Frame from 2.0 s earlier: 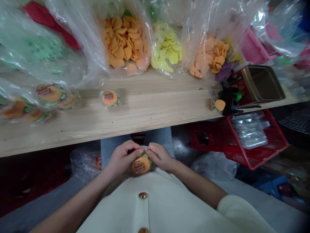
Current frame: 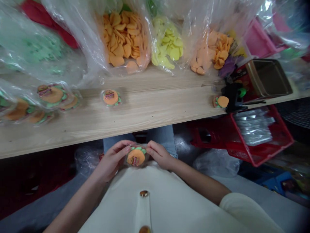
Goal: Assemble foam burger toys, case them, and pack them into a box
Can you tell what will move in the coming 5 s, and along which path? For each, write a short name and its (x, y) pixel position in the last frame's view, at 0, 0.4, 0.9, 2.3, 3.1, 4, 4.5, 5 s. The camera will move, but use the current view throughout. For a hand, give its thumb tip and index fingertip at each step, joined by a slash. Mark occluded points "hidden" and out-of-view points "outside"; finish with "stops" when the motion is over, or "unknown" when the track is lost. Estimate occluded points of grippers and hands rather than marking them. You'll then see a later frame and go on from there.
foam burger toy in clear case: (136, 157) (137, 138) (140, 158) (146, 168) (151, 134) (164, 110) (162, 110) (162, 104)
left hand: (131, 148)/(132, 145) (130, 131)/(130, 132) (141, 146)/(142, 143) (150, 159)/(151, 160) (154, 144)/(154, 124) (171, 108)/(165, 101) (169, 107)/(164, 103) (170, 101)/(168, 100)
right hand: (147, 149)/(149, 154) (143, 148)/(145, 153) (147, 149)/(151, 149) (153, 163)/(156, 162) (163, 132)/(163, 130) (254, 101)/(247, 104) (255, 103)/(252, 104) unknown

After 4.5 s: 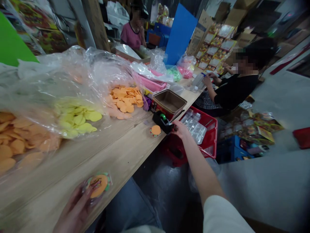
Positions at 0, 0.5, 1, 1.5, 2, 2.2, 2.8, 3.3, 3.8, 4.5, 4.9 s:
foam burger toy in clear case: (98, 186) (89, 185) (55, 206) (44, 213) (51, 209) (56, 215) outside outside stops
foam burger toy in clear case: (155, 131) (155, 131) (155, 131) (155, 131) (155, 131) (155, 131) (155, 131) (155, 131) (155, 131) (134, 136) (124, 144)
left hand: (93, 188)/(93, 180) (83, 189)/(86, 183) (24, 232)/(26, 222) outside/(10, 230) outside outside/(20, 231) outside outside (99, 198)/(101, 193) (113, 157)/(114, 156) (113, 139)/(116, 139)

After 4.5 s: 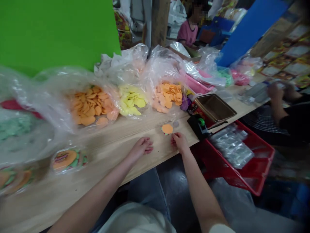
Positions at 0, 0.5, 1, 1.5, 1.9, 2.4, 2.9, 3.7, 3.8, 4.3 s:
foam burger toy in clear case: (168, 129) (157, 133) (147, 144) (146, 148) (146, 148) (141, 161) outside outside outside (102, 230)
left hand: (150, 141)/(150, 140) (151, 125)/(152, 127) (143, 139)/(143, 140) (142, 141)/(141, 145) (141, 143)/(141, 145) (133, 155)/(135, 155) (98, 225)/(105, 221) outside outside (103, 228)/(107, 206)
right hand: (171, 134)/(171, 136) (176, 130)/(176, 129) (159, 154)/(154, 143) (156, 160)/(152, 147) (159, 147)/(157, 147) (149, 145)/(149, 153) (107, 216)/(118, 216) (113, 229)/outside (111, 230)/outside (114, 207)/(119, 216)

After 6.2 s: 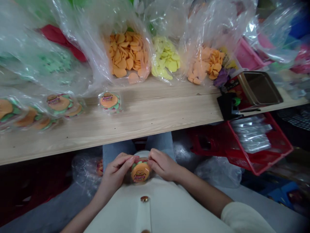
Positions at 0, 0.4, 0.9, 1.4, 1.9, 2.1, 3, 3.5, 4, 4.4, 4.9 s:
foam burger toy in clear case: (140, 171) (140, 177) (139, 166) (140, 140) (144, 129) (147, 122) (169, 113) (172, 113) (172, 107) (159, 107) (157, 108)
left hand: (134, 160)/(138, 160) (133, 167)/(137, 168) (137, 167)/(136, 158) (137, 139)/(135, 134) (139, 125)/(137, 122) (143, 119)/(139, 115) (168, 113)/(166, 110) (172, 112)/(168, 109) (168, 108)/(167, 103) (155, 107)/(154, 101) (152, 107)/(152, 101)
right hand: (149, 162)/(151, 165) (147, 168)/(151, 171) (146, 154)/(149, 160) (153, 138)/(151, 146) (159, 129)/(156, 134) (149, 133)/(147, 135) (254, 114)/(249, 115) (250, 113)/(247, 115) (204, 120)/(202, 120) (168, 121)/(176, 105) (163, 120)/(168, 109)

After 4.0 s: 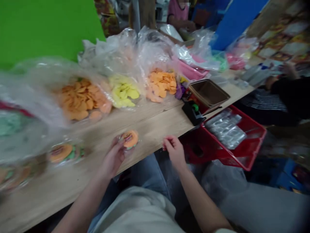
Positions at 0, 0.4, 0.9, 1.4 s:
foam burger toy in clear case: (129, 139) (108, 147) (107, 149) (101, 150)
left hand: (123, 142)/(124, 136) (101, 151)/(104, 142) (96, 153)/(99, 144) (93, 157)/(92, 147)
right hand: (166, 140)/(165, 139) (121, 159)/(129, 138) (117, 159)/(124, 143) (114, 158)/(112, 160)

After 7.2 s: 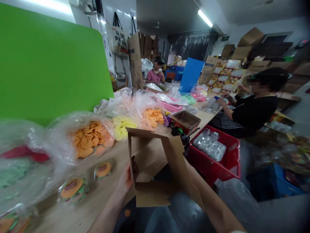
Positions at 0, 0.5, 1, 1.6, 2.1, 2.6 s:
folding cardboard box: (157, 168) (144, 169) (143, 157) (147, 149) (148, 154) (149, 153)
left hand: (134, 163)/(135, 159) (132, 169)/(133, 165) (141, 206)/(140, 191) (150, 168)/(153, 159) (150, 173)/(152, 162) (137, 166)/(146, 153)

